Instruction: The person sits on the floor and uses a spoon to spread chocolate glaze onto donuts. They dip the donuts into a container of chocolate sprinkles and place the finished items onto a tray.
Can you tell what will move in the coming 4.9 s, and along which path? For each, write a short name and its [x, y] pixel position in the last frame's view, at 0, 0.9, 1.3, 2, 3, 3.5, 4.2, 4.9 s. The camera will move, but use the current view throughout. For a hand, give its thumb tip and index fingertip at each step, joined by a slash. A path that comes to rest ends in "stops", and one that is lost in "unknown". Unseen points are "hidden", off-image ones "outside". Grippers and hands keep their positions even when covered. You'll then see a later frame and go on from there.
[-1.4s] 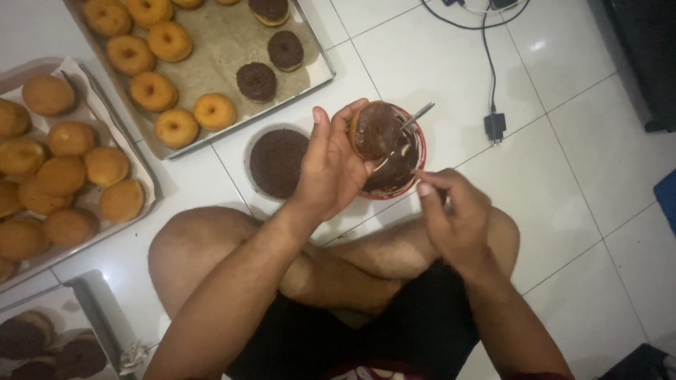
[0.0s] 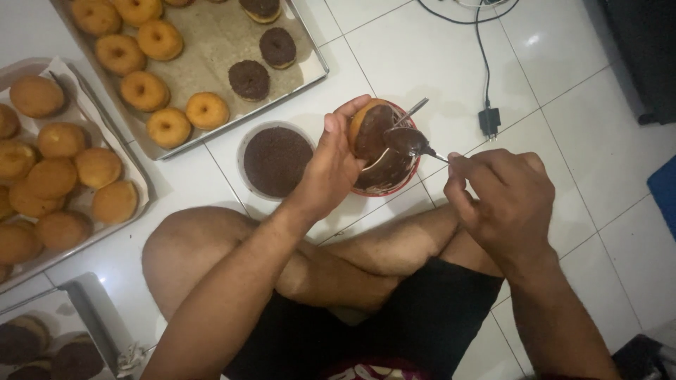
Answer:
chocolate-glazed ring donut: [373, 131] [374, 131] [373, 131] [373, 130] [372, 128] [377, 132] [386, 142] [384, 137]
metal spreading spoon: [431, 152] [418, 154] [425, 138] [427, 140] [403, 157] [426, 149] [437, 138] [452, 150]
left hand: [325, 118]/[373, 100] [330, 121]/[376, 100] [338, 125]/[379, 98] [311, 112]/[375, 98] [304, 107]/[370, 97] [303, 103]/[381, 103] stops
right hand: [456, 164]/[454, 161] [440, 165]/[436, 159] [447, 151]/[444, 148] [442, 155]/[437, 150] [420, 166]/[416, 159] [442, 160]/[436, 153] [456, 150]/[449, 145] [473, 160]/[464, 156]

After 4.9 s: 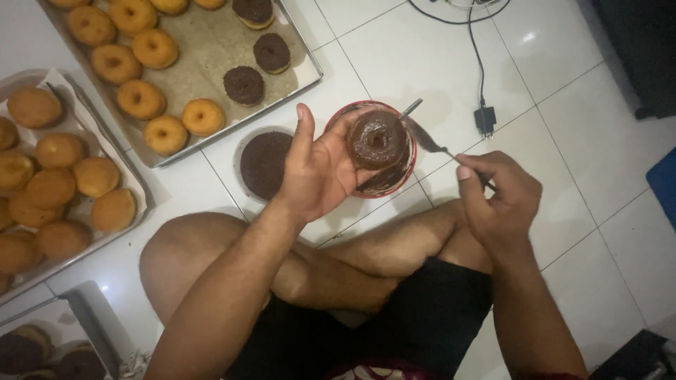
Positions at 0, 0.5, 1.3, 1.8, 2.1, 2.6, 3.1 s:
chocolate-glazed ring donut: [377, 139] [376, 137] [364, 125] [371, 132] [375, 139] [378, 145] [294, 157]
metal spreading spoon: [446, 151] [432, 151] [414, 175] hidden hidden hidden [402, 184]
left hand: [296, 110]/[379, 106] [298, 110]/[378, 102] [289, 107]/[356, 92] [301, 112]/[366, 100] [312, 122]/[373, 111] [311, 126]/[380, 114] [40, 151]/[113, 109]
right hand: [466, 161]/[457, 157] [445, 168]/[444, 159] [431, 176]/[432, 168] [410, 166]/[402, 146] [401, 158]/[396, 140] [403, 149]/[392, 142] [307, 154]/[303, 142]

